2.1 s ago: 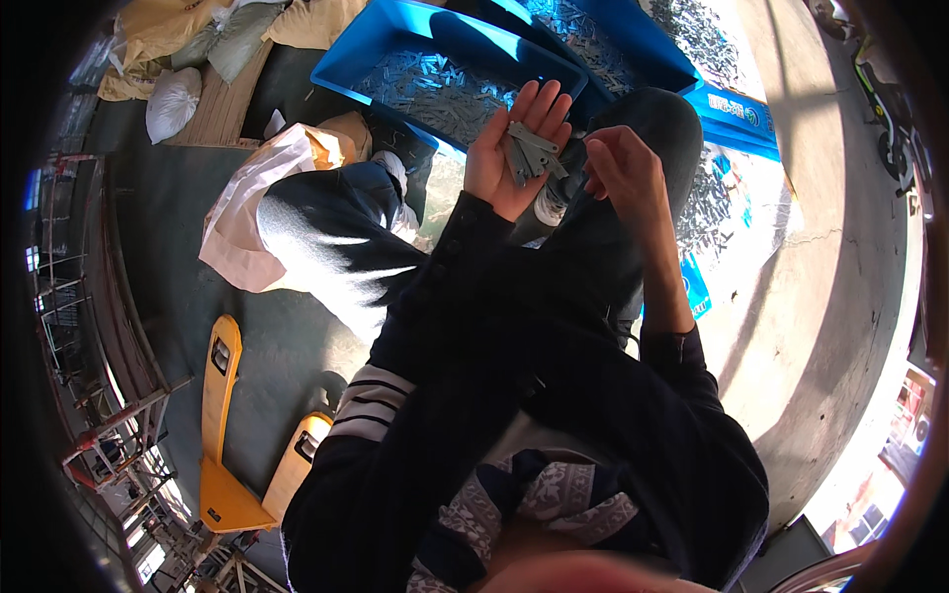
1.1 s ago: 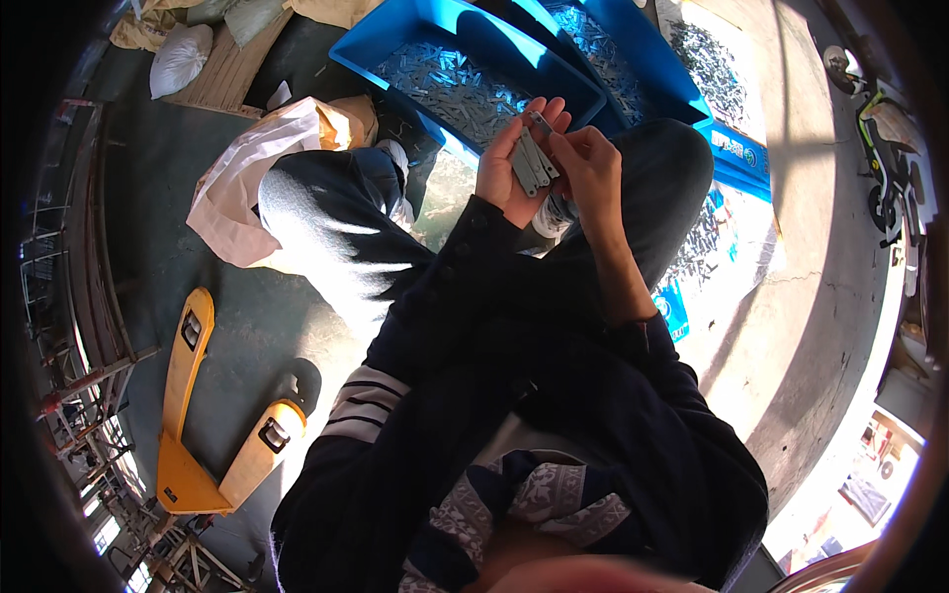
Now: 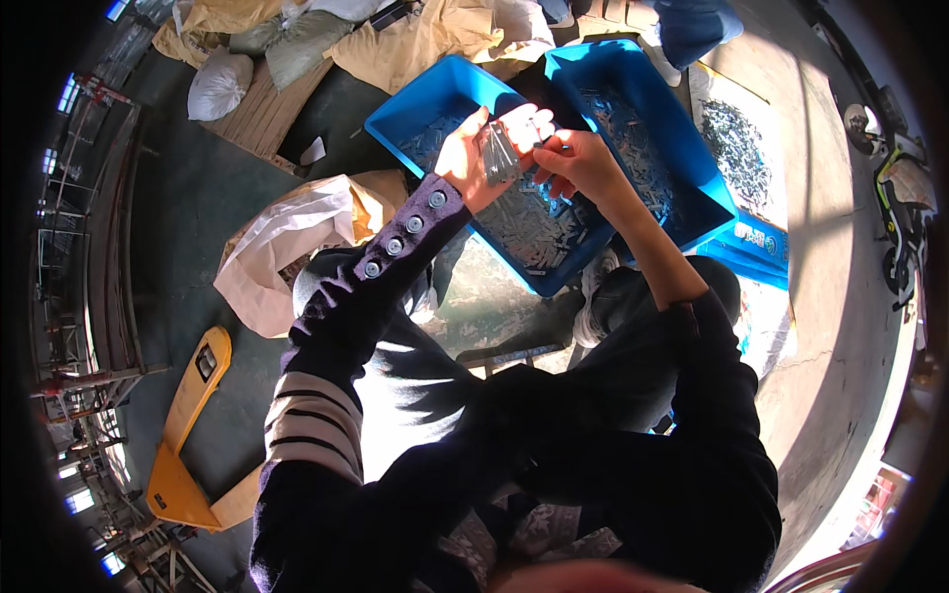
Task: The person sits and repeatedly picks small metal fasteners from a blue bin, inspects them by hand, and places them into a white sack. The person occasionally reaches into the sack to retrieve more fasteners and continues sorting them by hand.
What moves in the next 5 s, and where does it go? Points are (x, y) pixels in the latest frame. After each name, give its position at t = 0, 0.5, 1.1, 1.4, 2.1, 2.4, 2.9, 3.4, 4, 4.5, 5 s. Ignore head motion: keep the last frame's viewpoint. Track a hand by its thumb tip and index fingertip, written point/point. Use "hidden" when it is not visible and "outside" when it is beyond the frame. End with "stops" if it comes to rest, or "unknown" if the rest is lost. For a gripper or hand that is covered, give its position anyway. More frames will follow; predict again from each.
bunch of small grey metal strips: (498, 151) (500, 155) (509, 165) (506, 163) (493, 156) (494, 162) (508, 171) (519, 192) (500, 179) (511, 186) (519, 199)
small grey metal strip: hidden hidden hidden hidden hidden (507, 153) (574, 136) hidden hidden hidden hidden
small grey metal strip: hidden hidden hidden hidden hidden hidden hidden hidden (515, 161) (625, 83) hidden
left hand: (483, 109)/(529, 109) (498, 116)/(517, 111) (518, 135)/(529, 120) (514, 135)/(522, 119) (470, 122)/(503, 113) (479, 126)/(507, 115) (497, 129)/(541, 136) (510, 135)/(558, 164) (487, 135)/(517, 130) (499, 140)/(543, 146) (503, 141)/(551, 160)
right hand: (537, 155)/(541, 164) (556, 144)/(565, 155) (548, 144)/(558, 147) (536, 155)/(545, 149) (527, 160)/(538, 164) (519, 164)/(525, 172) (580, 110)/(566, 115) (532, 161)/(537, 165) (533, 159)/(537, 171) (627, 95)/(636, 98) (523, 169)/(524, 168)

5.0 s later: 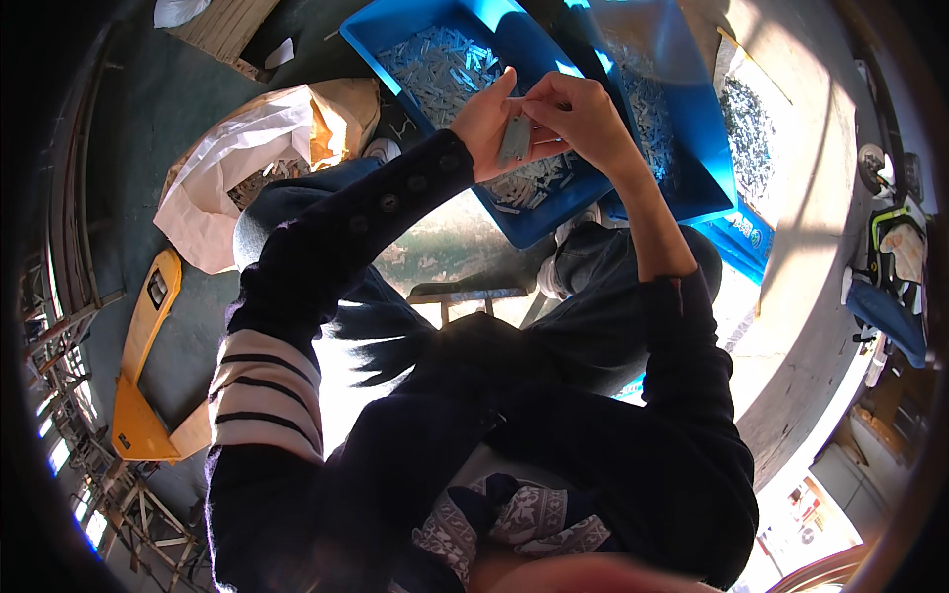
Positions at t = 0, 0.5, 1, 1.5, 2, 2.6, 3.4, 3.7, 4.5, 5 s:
bunch of small grey metal strips: (515, 138) (509, 134) (515, 126) (497, 91) (515, 95) (510, 100) (504, 107) (498, 106) (498, 109) (504, 103)
small grey metal strip: hidden hidden hidden hidden hidden (555, 63) (582, 84) (569, 96) (577, 108) hidden
left hand: (509, 65)/(563, 98) (498, 63)/(565, 83) (531, 89)/(555, 84) (503, 59)/(516, 45) (518, 65)/(534, 58) (532, 80)/(538, 90) (509, 76)/(529, 66) (510, 80)/(525, 64) (511, 93)/(527, 58) (506, 85)/(528, 66)
right hand: (528, 104)/(528, 102) (507, 151)/(498, 134) (571, 82)/(558, 89) (513, 112)/(531, 91) (551, 62)/(556, 71) (586, 59)/(559, 58) (601, 61)/(585, 69) (594, 69)/(576, 82) (577, 80)/(569, 88) (546, 106)/(537, 87)

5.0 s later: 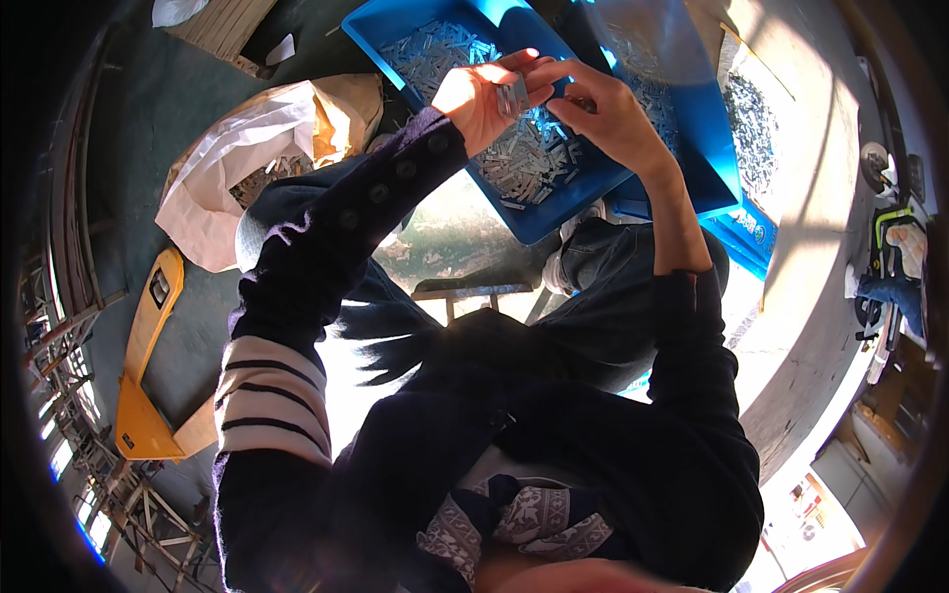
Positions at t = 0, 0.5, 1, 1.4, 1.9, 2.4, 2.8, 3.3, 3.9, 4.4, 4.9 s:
small grey metal strip: hidden hidden hidden (534, 96) (552, 81) (545, 112) (589, 64) (585, 67) (664, 232) (682, 295) hidden
small grey metal strip: hidden hidden hidden hidden hidden hidden hidden (533, 67) (706, 66) hidden hidden
left hand: (514, 80)/(535, 61) (520, 76)/(543, 69) (496, 46)/(536, 53) (495, 53)/(540, 57) (485, 48)/(539, 51) (489, 56)/(541, 62) (510, 68)/(534, 57) (518, 57)/(537, 56) (560, 101)/(570, 115) (674, 227)/(675, 230) (773, 313)/(772, 323)
right hand: (554, 101)/(545, 82) (602, 70)/(596, 77) (528, 104)/(537, 112) (533, 105)/(537, 123) (560, 80)/(555, 105) (508, 116)/(523, 116) (585, 73)/(573, 80) (551, 69)/(548, 76) (763, 104)/(731, 88) (699, 315)/(700, 293) (770, 334)/(791, 312)

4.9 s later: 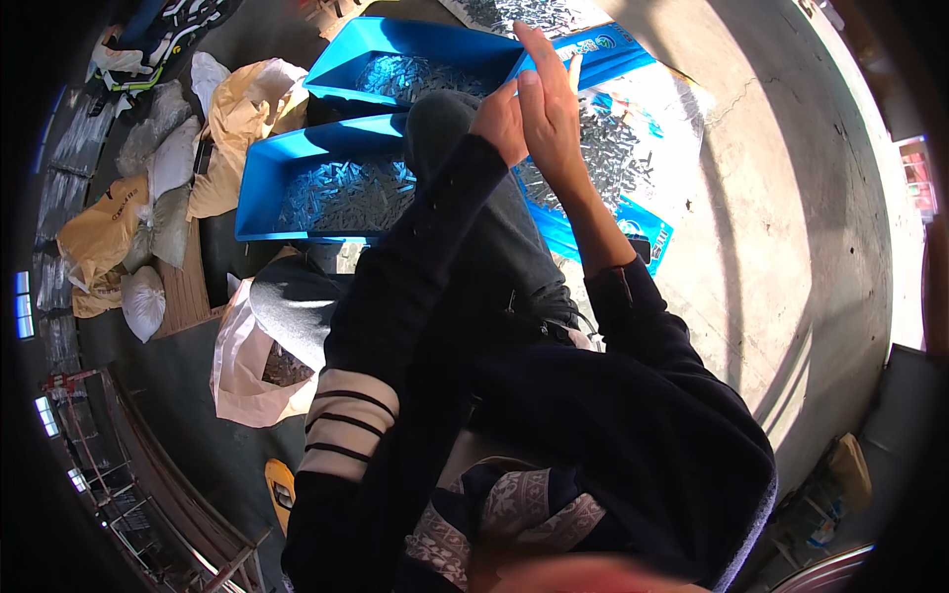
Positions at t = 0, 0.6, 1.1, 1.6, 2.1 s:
left hand: (518, 77)/(556, 78) (247, 198)/(257, 176) (280, 215)/(288, 205) (246, 305)/(269, 299) (231, 335)/(247, 344)
right hand: (537, 85)/(536, 54) (552, 118)/(548, 108) (318, 154)/(318, 149) (468, 97)/(458, 87) (761, 327)/(759, 310)

